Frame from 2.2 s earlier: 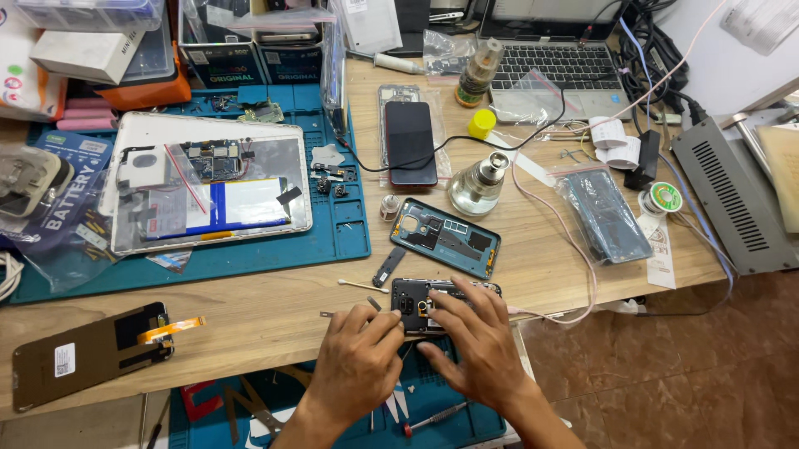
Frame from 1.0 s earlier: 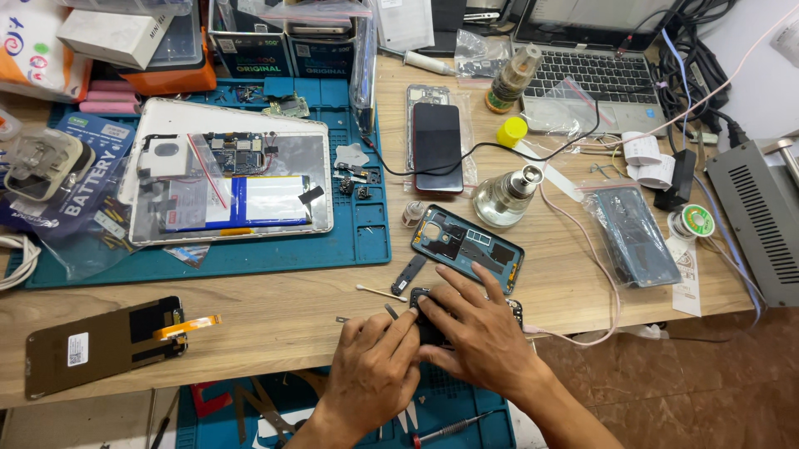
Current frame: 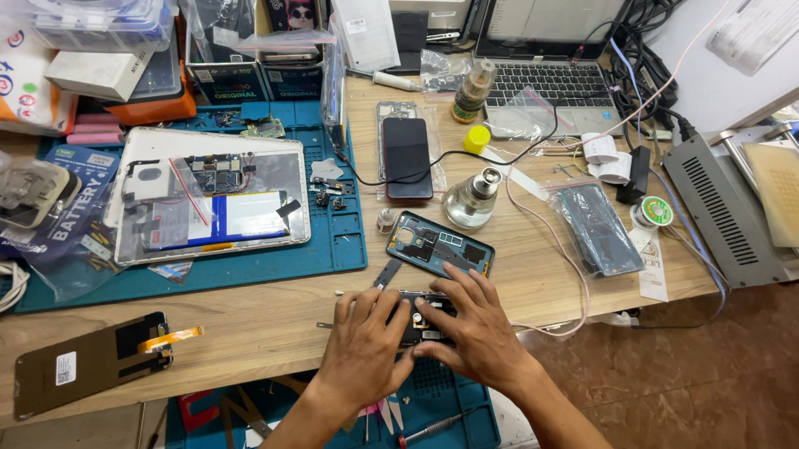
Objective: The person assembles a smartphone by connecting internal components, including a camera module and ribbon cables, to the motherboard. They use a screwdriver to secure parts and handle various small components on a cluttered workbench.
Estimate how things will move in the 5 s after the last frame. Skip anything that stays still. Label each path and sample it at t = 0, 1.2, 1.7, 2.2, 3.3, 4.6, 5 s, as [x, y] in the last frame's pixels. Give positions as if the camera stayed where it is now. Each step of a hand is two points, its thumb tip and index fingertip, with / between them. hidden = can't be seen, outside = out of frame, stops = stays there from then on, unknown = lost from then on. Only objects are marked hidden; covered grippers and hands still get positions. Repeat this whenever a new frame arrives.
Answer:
precision screwdriver with red cap: [432, 428] [432, 428] [423, 435] [473, 417] [531, 330] [489, 278] [481, 287]
left hand: [415, 352]/[407, 305] [412, 335]/[413, 309] [409, 340]/[409, 304] [314, 305]/[313, 278] [313, 312]/[307, 295] [362, 306]/[363, 286] [412, 271]/[429, 275]
right hand: [413, 352]/[418, 304] [447, 407]/[448, 387] [436, 428]/[431, 412] [458, 421]/[460, 410] [528, 341]/[545, 338] [485, 283]/[494, 275] [480, 300]/[493, 289]

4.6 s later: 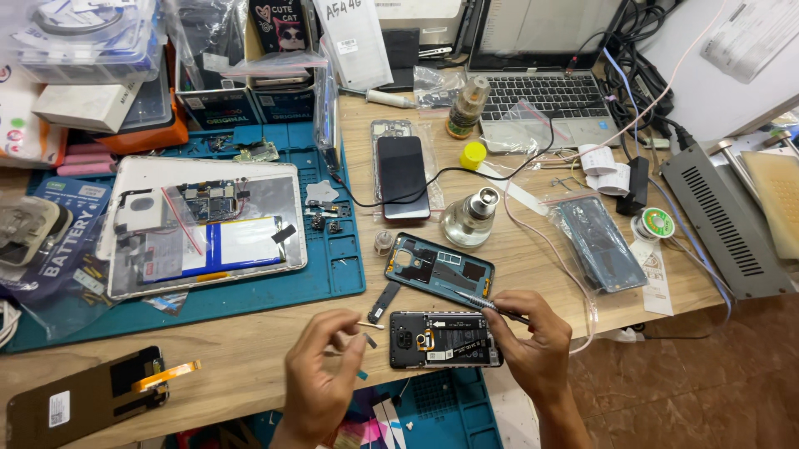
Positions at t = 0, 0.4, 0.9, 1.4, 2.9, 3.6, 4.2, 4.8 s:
precision screwdriver with red cap: [489, 307] [481, 319] [473, 330] [464, 346] hidden hidden hidden [461, 267]
left hand: [361, 339]/[361, 317] [411, 299]/[429, 302] [415, 318]/[418, 311] [416, 349]/[418, 343] [399, 363]/[394, 341] stops
right hand: [486, 311]/[495, 302] [481, 331]/[494, 319] [474, 342]/[484, 330] [475, 347]/[479, 339] [398, 340]/[438, 340] [433, 323]/[430, 332] [425, 325]/[419, 326] [469, 275]/[472, 268]

